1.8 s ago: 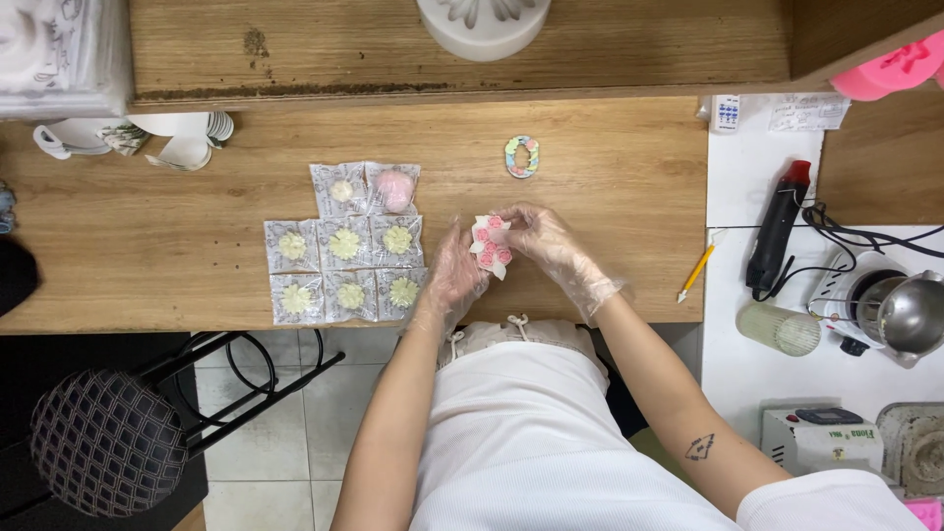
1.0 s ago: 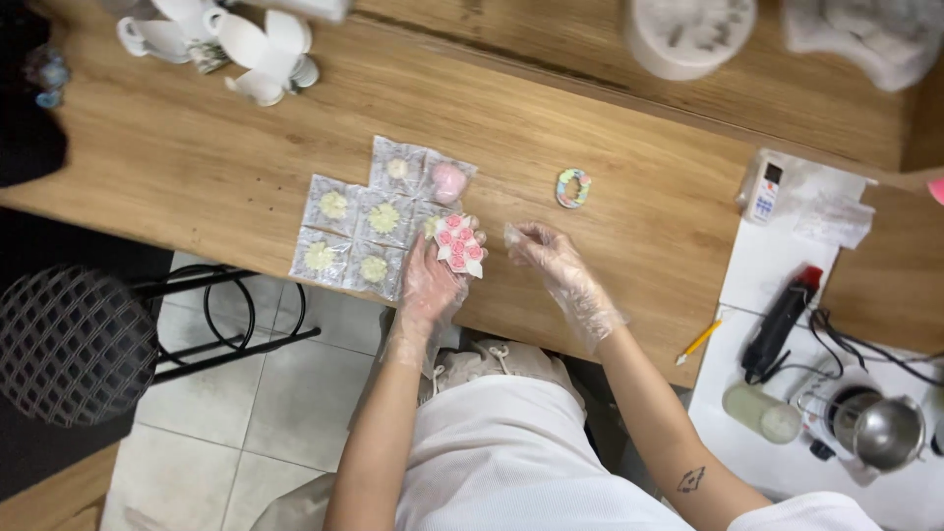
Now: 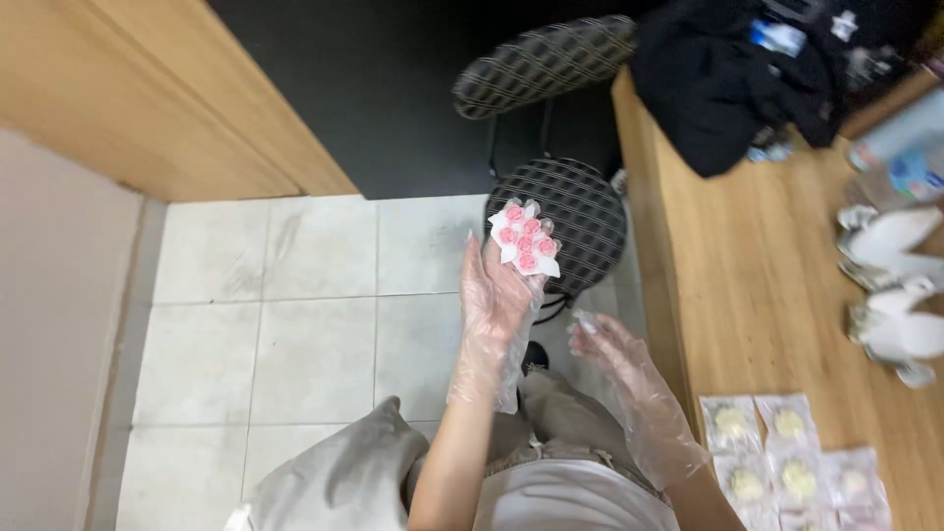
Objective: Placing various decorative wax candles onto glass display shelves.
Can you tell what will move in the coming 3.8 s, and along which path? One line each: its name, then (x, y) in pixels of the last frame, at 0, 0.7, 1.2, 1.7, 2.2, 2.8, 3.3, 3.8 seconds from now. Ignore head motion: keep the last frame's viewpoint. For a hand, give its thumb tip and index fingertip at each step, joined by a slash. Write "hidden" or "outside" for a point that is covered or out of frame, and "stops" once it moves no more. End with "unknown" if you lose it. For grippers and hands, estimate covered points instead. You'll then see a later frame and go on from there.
white wax candle with pink roses: (524, 239) (265, 241) (44, 299) outside outside outside outside outside
left hand: (468, 231)/(513, 207) (224, 274)/(239, 226) outside/(14, 300) outside outside outside outside outside
right hand: (599, 346)/(582, 322) (453, 207)/(445, 212) (187, 201)/(194, 214) outside outside outside outside outside

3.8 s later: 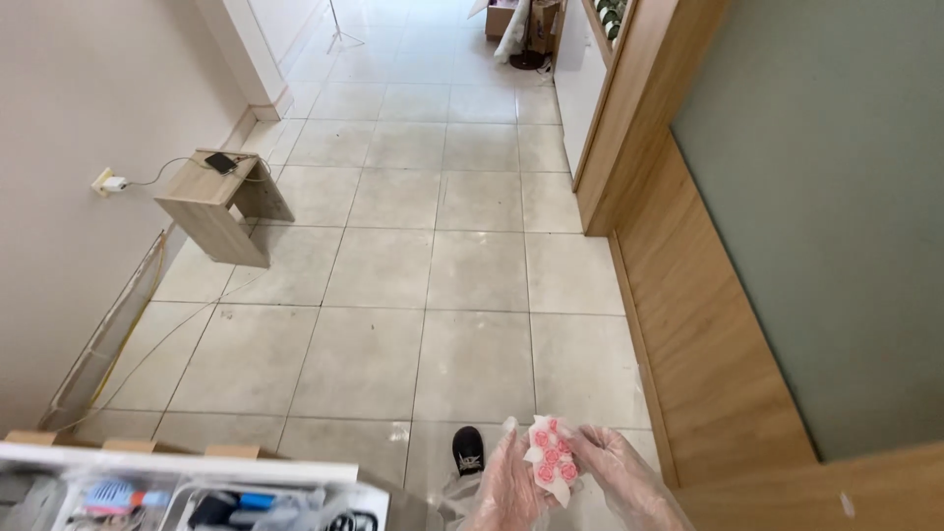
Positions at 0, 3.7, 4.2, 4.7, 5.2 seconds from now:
white wax candle with pink roses: (550, 456) outside outside outside outside
left hand: (508, 424)/(556, 429) outside outside outside outside
right hand: (567, 431)/(556, 447) outside outside outside outside

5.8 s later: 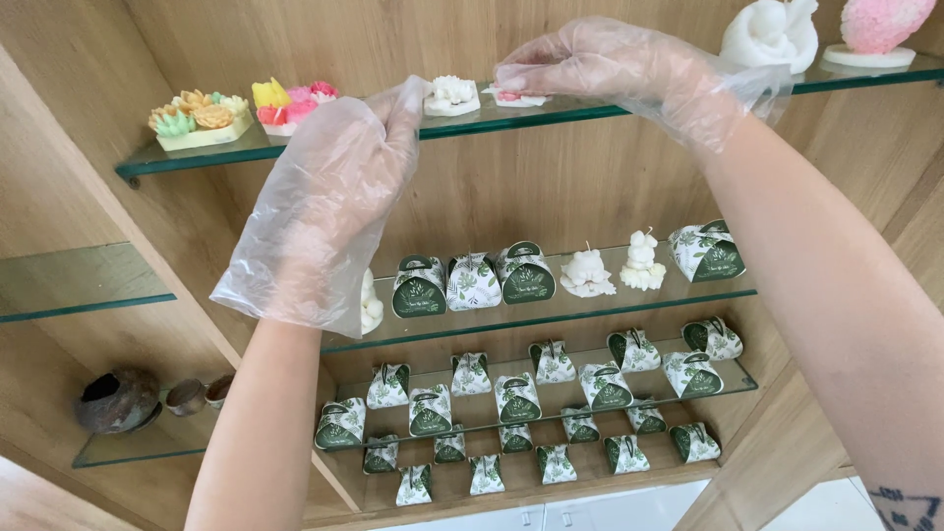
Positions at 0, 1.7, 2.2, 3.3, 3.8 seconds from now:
left hand: (417, 87)/(419, 101) (496, 286)/(512, 250) outside outside outside
right hand: (505, 91)/(509, 72) (820, 195)/(772, 190) outside outside outside

